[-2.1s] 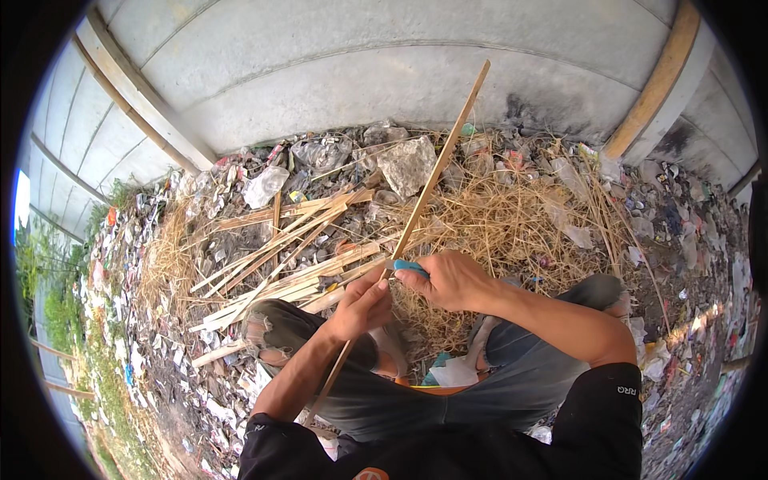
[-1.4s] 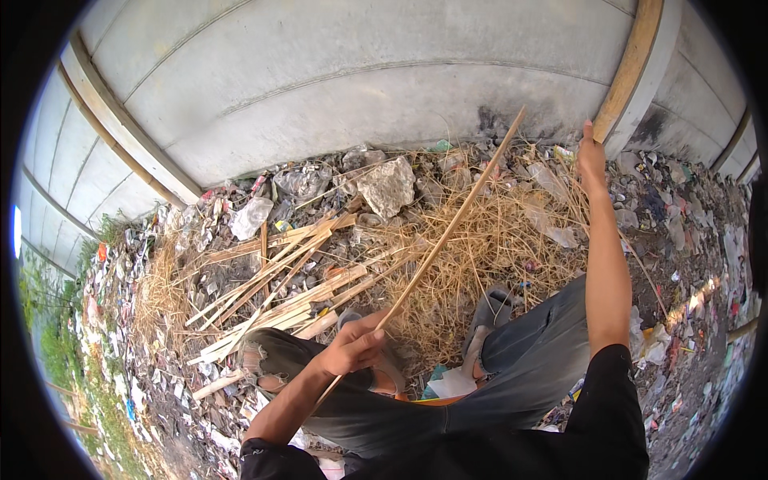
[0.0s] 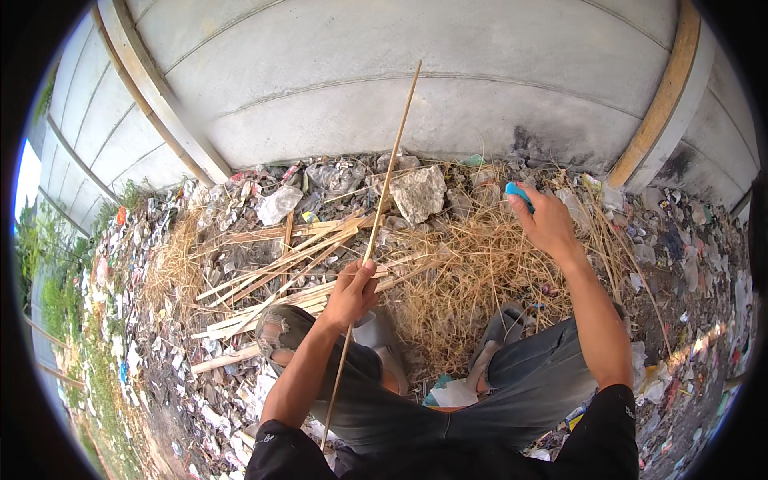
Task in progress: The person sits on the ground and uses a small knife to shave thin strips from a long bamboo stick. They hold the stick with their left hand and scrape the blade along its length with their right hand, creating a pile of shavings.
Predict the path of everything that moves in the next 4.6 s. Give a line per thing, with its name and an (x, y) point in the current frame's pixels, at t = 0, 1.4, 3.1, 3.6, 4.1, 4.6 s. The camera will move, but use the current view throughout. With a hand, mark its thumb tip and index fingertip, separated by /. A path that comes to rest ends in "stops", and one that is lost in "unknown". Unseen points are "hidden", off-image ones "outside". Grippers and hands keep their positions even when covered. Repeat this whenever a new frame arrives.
long bamboo stick: (371, 246) (444, 280) (474, 357) (471, 355) (477, 354) (477, 361)
blue utility knife: (518, 196) (551, 163) (603, 312) (596, 310) (572, 322) (546, 337)
left hand: (369, 260)/(368, 279) (403, 342)/(411, 315) (355, 399)/(369, 385) (353, 399)/(368, 386) (365, 403)/(381, 388) (394, 408)/(404, 392)
right hand: (511, 197)/(524, 206) (546, 159)/(542, 185) (605, 313)/(594, 327) (595, 313)/(585, 329) (572, 327)/(566, 336) (553, 333)/(549, 344)

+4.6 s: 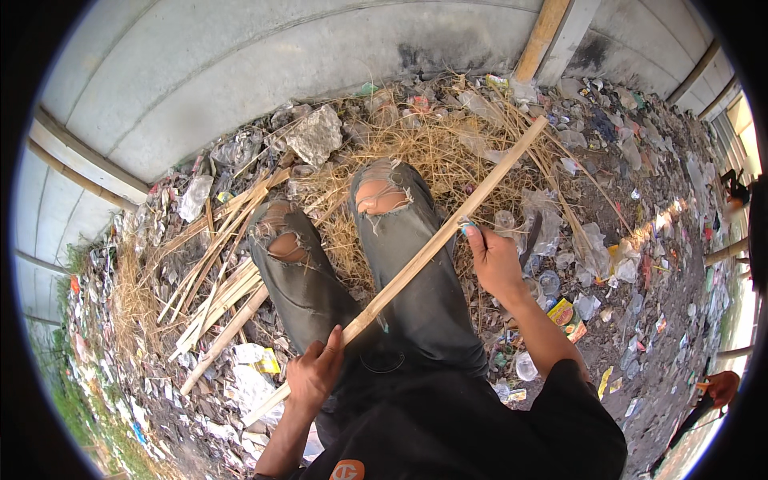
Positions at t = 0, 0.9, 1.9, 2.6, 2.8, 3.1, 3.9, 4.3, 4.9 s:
long bamboo stick: (406, 275) (420, 261) (419, 259) (328, 245) (252, 260) (189, 280) (204, 157) (346, 221) (317, 247)
blue utility knife: (469, 230) (455, 235) (441, 264) (359, 213) (281, 301) (265, 264) (359, 158) (391, 191) (401, 202)
left hand: (341, 348)/(340, 327) (393, 306)/(391, 282) (398, 302)/(389, 283) (337, 349)/(320, 325) (282, 344)/(264, 325) (233, 345)/(220, 324) (294, 277)/(256, 247) (289, 308)/(273, 277) (320, 338)/(326, 331)
right hand: (473, 223)/(477, 237) (453, 234)/(460, 251) (436, 255)/(454, 284) (326, 206)/(358, 219) (255, 297)/(275, 301) (249, 289)/(243, 253) (356, 161)/(336, 140) (403, 182)/(382, 179) (401, 171)/(375, 213)

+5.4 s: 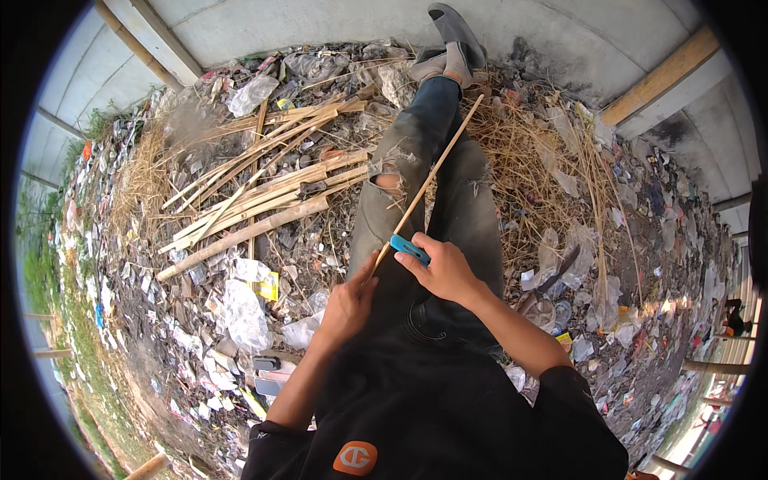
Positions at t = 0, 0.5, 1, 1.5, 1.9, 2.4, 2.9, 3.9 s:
long bamboo stick: (390, 242) (371, 244) (374, 262) (336, 224) (380, 211) (376, 241) (373, 258) (371, 235)
blue utility knife: (408, 248) (388, 262) (462, 180) (643, 157) (546, 186) (376, 264) (457, 163) (387, 240)
left hand: (374, 278)/(373, 250) (357, 277)/(359, 248) (344, 308)/(349, 283) (308, 317)/(308, 297) (349, 278)/(343, 280) (358, 276)/(347, 274) (347, 302)/(335, 299) (352, 266)/(345, 278)
right hand: (401, 253)/(418, 253) (378, 269)/(404, 266) (465, 192)/(470, 212) (641, 159)/(624, 181) (538, 190)/(533, 206) (367, 268)/(391, 272) (440, 171)/(458, 187) (383, 241)/(405, 249)

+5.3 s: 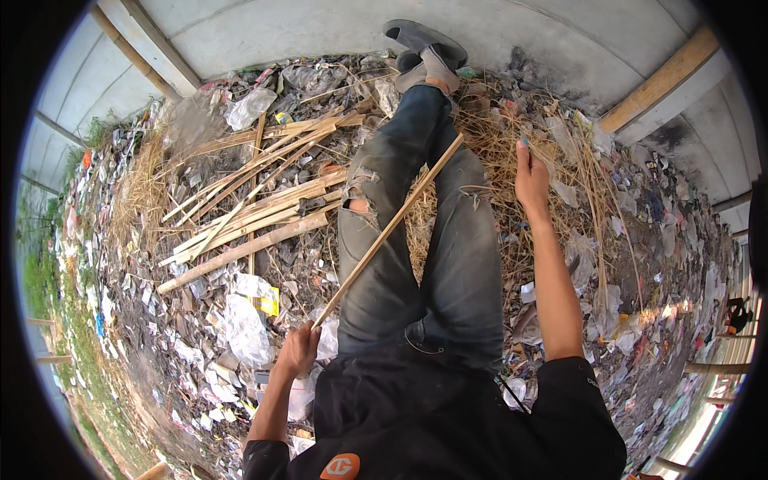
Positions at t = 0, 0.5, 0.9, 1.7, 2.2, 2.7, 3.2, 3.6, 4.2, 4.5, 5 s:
long bamboo stick: (354, 275) (360, 261) (364, 262) (362, 256) (357, 259) (352, 274) (372, 239) (410, 212) (356, 185) (284, 179) (368, 202)
blue utility knife: (524, 144) (384, 250) (378, 265) (374, 260) (385, 242) (475, 137) (564, 133) (470, 147) (411, 196) (466, 163) (400, 207)
long thin bamboo shaving: hidden hidden hidden hidden hidden (437, 65) (636, 74) (596, 190) (334, 291) (276, 323) hidden
left hand: (318, 328)/(313, 330) (337, 297)/(329, 304) (330, 308)/(322, 312) (343, 289)/(334, 308) (334, 299)/(326, 315) (316, 321)/(308, 333) (338, 301)/(334, 322) (385, 255)/(391, 265) (379, 194)/(366, 198) (307, 194)/(296, 194) (347, 229)/(343, 245)
right hand: (517, 142)/(517, 169) (383, 245)/(405, 253) (377, 259)/(400, 263) (370, 259)/(396, 264) (372, 253)/(397, 252) (472, 130)/(480, 153) (557, 115)/(553, 133) (439, 144)/(441, 161) (411, 203)/(428, 194) (458, 172)/(472, 175) (394, 215)/(418, 219)

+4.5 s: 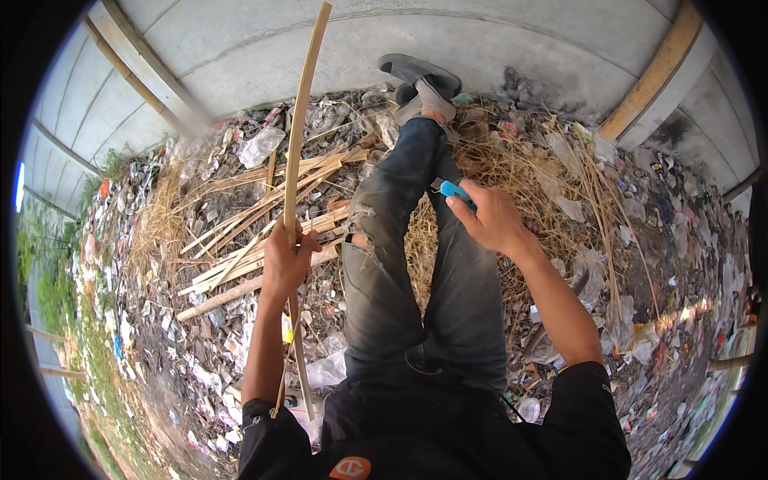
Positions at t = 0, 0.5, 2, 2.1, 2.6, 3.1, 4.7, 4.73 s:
long bamboo stick: (289, 218) (366, 237) (390, 249) (387, 243) (394, 234) (397, 233) (386, 235) (387, 232)
blue utility knife: (455, 193) (395, 239) (515, 145) (467, 174) (418, 232) (404, 257) (396, 253) (396, 249)
left hand: (311, 231)/(301, 231) (347, 262)/(346, 277) (361, 296)/(363, 293) (370, 281)/(373, 267) (386, 267)/(381, 243) (377, 281)/(372, 255) (378, 270)/(369, 254) (377, 268)/(368, 253)
right hand: (447, 202)/(462, 203) (388, 248)/(413, 249) (512, 149)/(508, 180) (467, 180)/(471, 205) (407, 243)/(427, 245) (406, 244)/(431, 243) (386, 266)/(407, 264) (387, 264)/(408, 260)

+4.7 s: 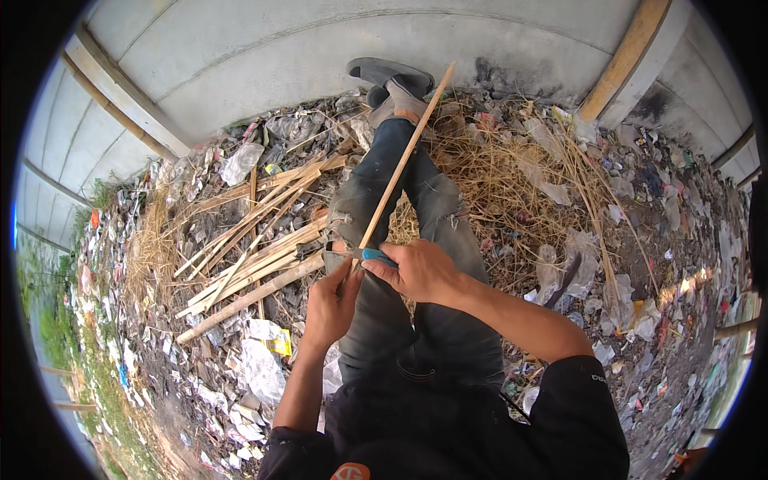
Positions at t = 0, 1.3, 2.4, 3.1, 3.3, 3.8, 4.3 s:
long bamboo stick: (366, 240) (364, 269) (365, 252) (368, 262) (356, 287) (338, 298) (341, 300)
blue utility knife: (377, 256) (458, 166) (413, 169) (429, 200) (419, 214) (404, 213) (373, 267)
left hand: (359, 276)/(350, 262) (344, 309)/(337, 291) (359, 282)/(365, 271) (346, 303)/(362, 305) (329, 331)/(341, 332) (311, 339)/(308, 333) (324, 330)/(320, 319)
right hand: (368, 271)/(390, 265) (453, 165)/(464, 182) (408, 174)/(420, 200) (403, 201)/(414, 203) (395, 220)/(402, 230) (404, 216)/(414, 228) (369, 265)/(385, 275)

